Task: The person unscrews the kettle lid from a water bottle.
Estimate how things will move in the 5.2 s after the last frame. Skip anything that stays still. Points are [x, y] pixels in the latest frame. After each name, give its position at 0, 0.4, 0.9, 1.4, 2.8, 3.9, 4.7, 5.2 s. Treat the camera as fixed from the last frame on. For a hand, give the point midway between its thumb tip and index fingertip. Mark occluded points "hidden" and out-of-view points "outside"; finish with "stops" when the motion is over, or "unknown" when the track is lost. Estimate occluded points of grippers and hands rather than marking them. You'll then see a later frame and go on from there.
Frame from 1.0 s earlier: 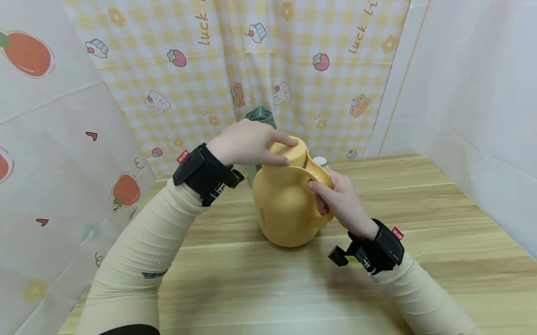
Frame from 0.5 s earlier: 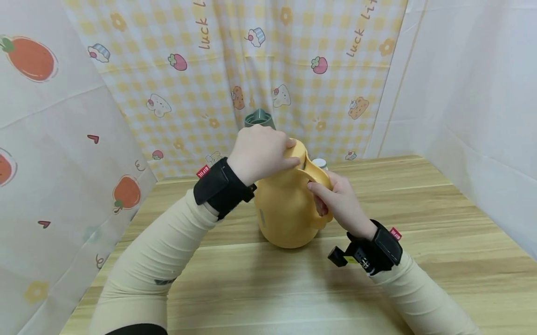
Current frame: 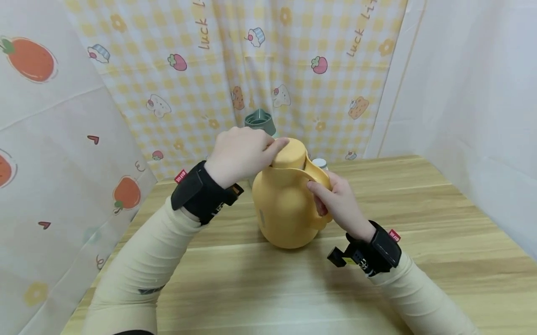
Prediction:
yellow thermos kettle: [289, 202] [289, 201] [289, 201] [287, 200] [272, 200] [272, 200] [273, 196] [273, 196]
yellow and white kettle lid: [288, 154] [286, 153] [283, 151] [282, 153] [262, 154] [264, 152] [323, 150] [342, 207]
left hand: [272, 152] [274, 163] [277, 173] [269, 179] [258, 206] [255, 205] [267, 209] [262, 212]
right hand: [309, 188] [309, 187] [309, 187] [300, 192] [250, 149] [251, 151] [327, 137] [345, 195]

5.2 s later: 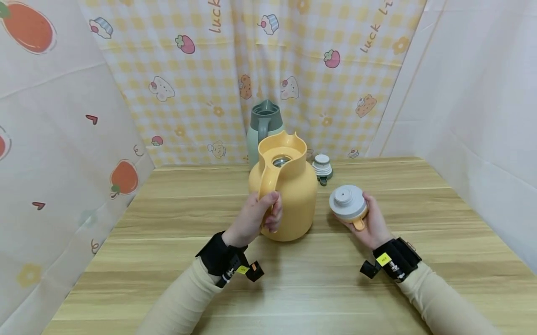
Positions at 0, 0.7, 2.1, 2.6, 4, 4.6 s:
yellow thermos kettle: [283, 190] [267, 193] [266, 194] [266, 194] [266, 194] [246, 197]
yellow and white kettle lid: [348, 205] [335, 213] stops
left hand: [273, 206] [259, 212] [235, 199] [219, 192] [262, 225] [240, 227]
right hand: [352, 192] [346, 202] stops

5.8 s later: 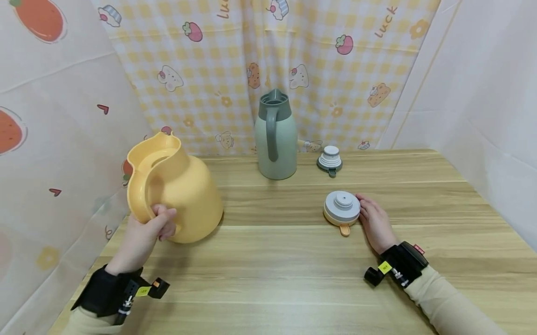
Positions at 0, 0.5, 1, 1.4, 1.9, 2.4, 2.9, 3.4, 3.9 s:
yellow thermos kettle: [176, 192] [161, 194] [142, 197] [132, 199] [133, 196] [137, 191] [152, 173] [167, 157] [173, 150]
left hand: [162, 219] [145, 221] [124, 225] [112, 227] [107, 221] [115, 217] [131, 189] [144, 165] [149, 157]

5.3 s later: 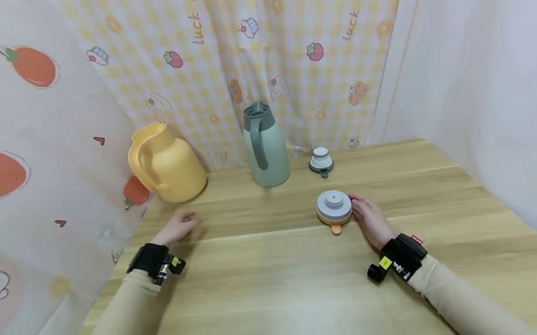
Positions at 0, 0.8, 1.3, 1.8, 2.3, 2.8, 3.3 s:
yellow and white kettle lid: [334, 207] [334, 207] [333, 207] [309, 205] [259, 204] [229, 211] [228, 191]

